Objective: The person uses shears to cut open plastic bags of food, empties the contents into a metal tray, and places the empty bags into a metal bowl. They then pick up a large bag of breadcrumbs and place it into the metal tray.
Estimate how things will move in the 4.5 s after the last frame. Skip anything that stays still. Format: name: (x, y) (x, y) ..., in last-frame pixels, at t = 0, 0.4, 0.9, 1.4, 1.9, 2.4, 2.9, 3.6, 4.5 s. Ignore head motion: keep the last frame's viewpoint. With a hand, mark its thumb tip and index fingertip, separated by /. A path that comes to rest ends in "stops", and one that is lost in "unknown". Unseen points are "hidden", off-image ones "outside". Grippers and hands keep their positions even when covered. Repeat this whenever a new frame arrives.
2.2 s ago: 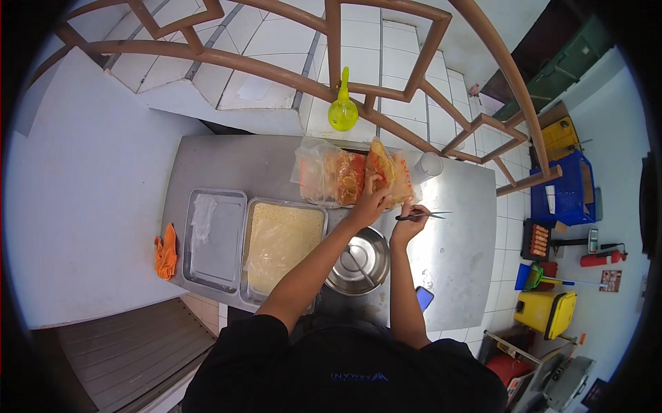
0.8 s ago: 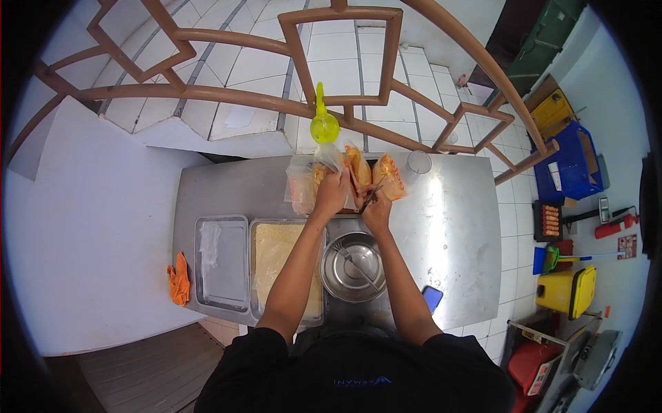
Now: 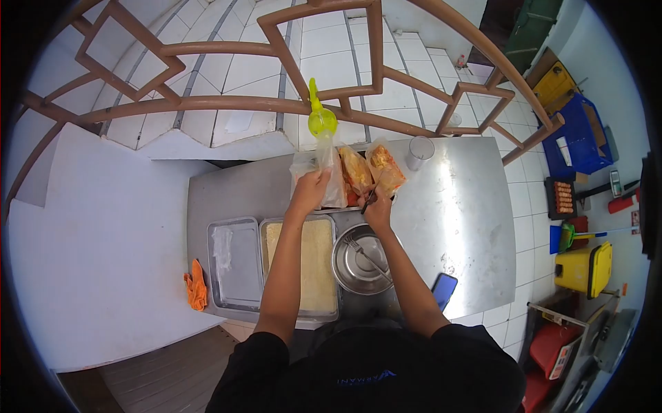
black-handled scissors: (370, 196) (360, 223) (392, 215) (384, 211) (371, 212) (367, 209) (373, 205) (390, 241) (384, 244)
clear bag of orange food: (356, 170) (356, 170) (356, 170) (356, 170) (356, 170) (360, 171) (373, 170) stops
clear bag of orange food: (329, 176) (335, 175) (329, 180) (322, 178) (324, 181) (324, 181) (324, 181) (324, 181) (345, 174)
left hand: (331, 170)/(323, 181) (345, 176)/(320, 168) (326, 184)/(319, 182) (330, 175)/(315, 178) (340, 166)/(334, 170) (346, 168)/(346, 175) (354, 187)/(357, 189) (292, 200)/(300, 206) (338, 157)/(336, 168)
right hand: (362, 199)/(366, 194) (347, 229)/(351, 222) (379, 217)/(384, 211) (371, 213)/(377, 207) (361, 213)/(370, 204) (356, 211)/(366, 203) (362, 201)/(372, 194) (377, 249)/(378, 238) (371, 257)/(372, 250)

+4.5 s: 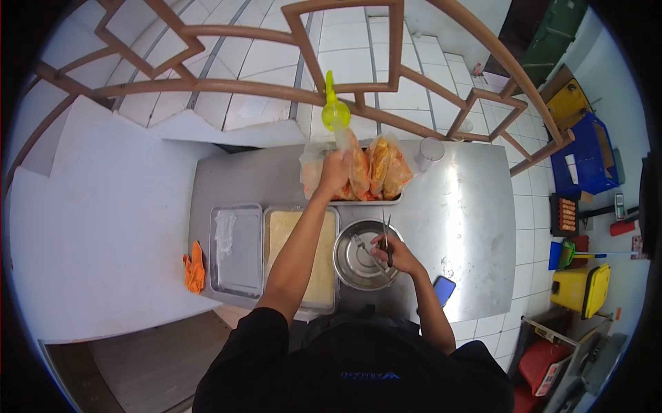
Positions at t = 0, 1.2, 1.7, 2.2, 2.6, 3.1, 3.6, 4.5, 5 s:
black-handled scissors: (387, 240) (332, 208) (337, 202) (335, 197) (337, 194) (343, 177) (345, 144) (391, 207) (394, 206)
clear plastic piece: hidden hidden hidden hidden hidden (319, 163) (293, 148) (290, 252) (290, 252)
left hand: (349, 150)/(346, 160) (332, 160)/(325, 171) (332, 164)/(325, 176) (335, 161)/(329, 172) (335, 162)/(329, 173) (330, 165)/(329, 175) (295, 165)/(299, 180) (338, 191)/(327, 187) (353, 175)/(351, 176)
right hand: (373, 251)/(374, 245) (344, 202)/(326, 215) (349, 198)/(328, 210) (351, 190)/(329, 199) (355, 186)/(333, 194) (359, 172)/(334, 168) (360, 144)/(336, 146) (374, 216)/(378, 211) (377, 215)/(380, 209)

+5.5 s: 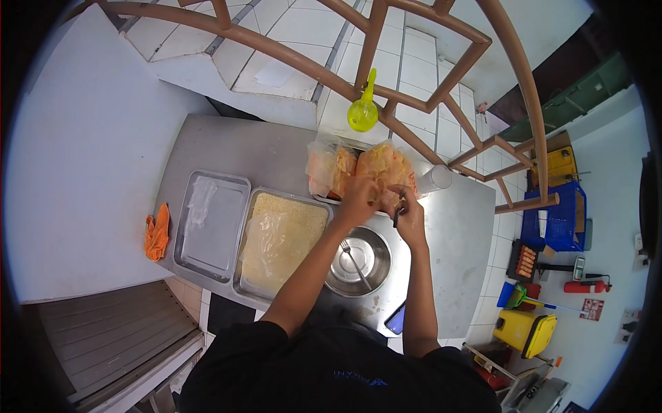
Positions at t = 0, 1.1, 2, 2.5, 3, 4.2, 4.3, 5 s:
black-handled scissors: (399, 210) (356, 185) (348, 231) (341, 209) (332, 211) (337, 193) (335, 190) (338, 172)
clear bag of orange food: (335, 170) (351, 168) (349, 174) (348, 175) (345, 173) (340, 175) stops
left hand: (380, 193)/(373, 186) (346, 146)/(341, 158) (341, 158)/(329, 159) (336, 156)/(327, 157) (336, 154)/(327, 155) (330, 158)/(328, 162) (335, 158)/(332, 162) (341, 155)/(335, 163)
right hand: (387, 203)/(395, 190) (350, 172)/(357, 178) (342, 237)/(332, 234) (346, 208)/(330, 220) (339, 202)/(322, 213) (350, 186)/(325, 190) (351, 181)/(325, 183) (353, 170)/(320, 162)

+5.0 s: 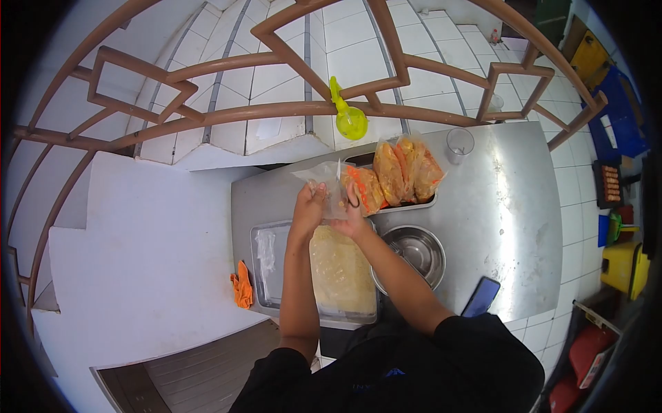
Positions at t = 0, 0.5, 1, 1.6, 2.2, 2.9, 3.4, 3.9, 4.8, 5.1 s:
black-handled scissors: (343, 190) (332, 188) (394, 245) (414, 220) (359, 203) (378, 248) (347, 242) (341, 227) (341, 209) (340, 210)
clear bag of orange food: (363, 189) (360, 188) (360, 188) (368, 177) stops
clear bag of orange food: hidden hidden hidden (333, 195) (332, 191) (338, 190) (340, 189) (340, 187) (344, 185) (346, 187)
clear plastic piece: (321, 184) (292, 205) (329, 270) stops
left hand: (323, 180)/(325, 189) (286, 226)/(294, 231) (323, 257)/(306, 256) (372, 197)/(371, 193) (336, 210)/(327, 199) (317, 187)/(327, 189) (310, 197)/(314, 204) (306, 195)/(312, 202) (311, 195)/(318, 202) (309, 198)/(318, 205)
right hand: (355, 183)/(324, 188) (343, 178)/(319, 190) (385, 253)/(382, 258) (396, 231)/(397, 223) (350, 217)/(358, 194) (366, 256)/(368, 244) (347, 242)/(340, 253) (345, 220)/(332, 233) (345, 199)/(327, 207) (347, 193)/(326, 204)

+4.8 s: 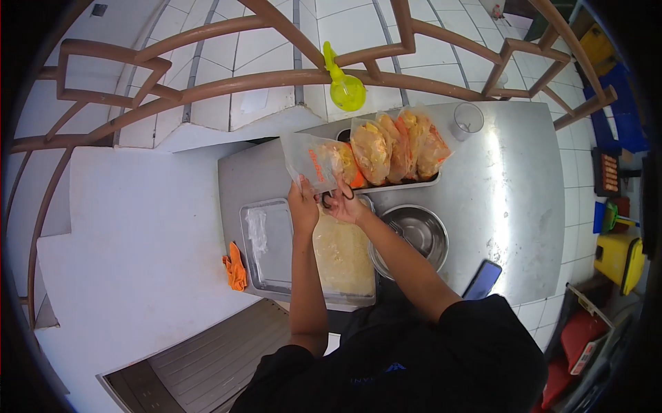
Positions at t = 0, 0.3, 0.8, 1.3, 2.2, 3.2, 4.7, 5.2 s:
black-handled scissors: (337, 189) (337, 190) (333, 207) (323, 194) (329, 205) (331, 184) (321, 198) (317, 187)
clear plastic piece with orange logo: hidden hidden hidden hidden hidden (308, 170) (287, 169) (287, 170)
left hand: (304, 176)/(312, 183) (302, 179)/(312, 186) (290, 166)/(302, 172) (286, 172)/(298, 179) (282, 175)/(293, 184) (294, 176)/(303, 186) (266, 176)/(281, 183) (268, 175)/(282, 182)
right hand: (342, 178)/(321, 186) (344, 172)/(321, 185) (345, 192)/(316, 213) (337, 181)/(313, 190) (340, 192)/(316, 207) (340, 167)/(317, 179) (337, 184)/(309, 199) (336, 166)/(304, 177)

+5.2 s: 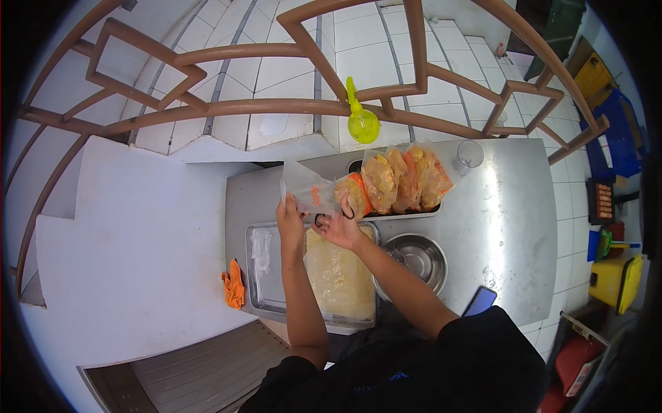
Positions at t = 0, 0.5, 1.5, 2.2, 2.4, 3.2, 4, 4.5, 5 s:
black-handled scissors: (333, 209) (339, 201) (474, 282) (474, 274) stops
clear bag of orange food: (437, 182) (437, 182) (437, 182) (437, 182) (437, 182) (437, 182) (431, 193) (430, 198) (433, 205)
clear bag of orange food: (380, 182) (380, 182) (380, 182) (380, 182) (380, 182) (379, 187) (373, 194) stops
clear plastic piece with orange logo: (307, 190) (310, 193) (327, 284) stops
left hand: (288, 193)/(300, 201) (293, 197)/(303, 206) (311, 298)/(315, 302) (311, 326)/(315, 321) (312, 337)/(316, 331) (309, 336)/(314, 331) (325, 334)/(331, 328) (334, 338)/(340, 332) (336, 344)/(341, 338)
right hand: (350, 192)/(318, 200) (349, 188)/(324, 198) (456, 298)/(473, 284) (422, 263)/(424, 257) (357, 239)/(353, 236) (380, 204)/(390, 199) (397, 208)/(399, 206) (393, 213)/(400, 212) (419, 202)/(422, 199)

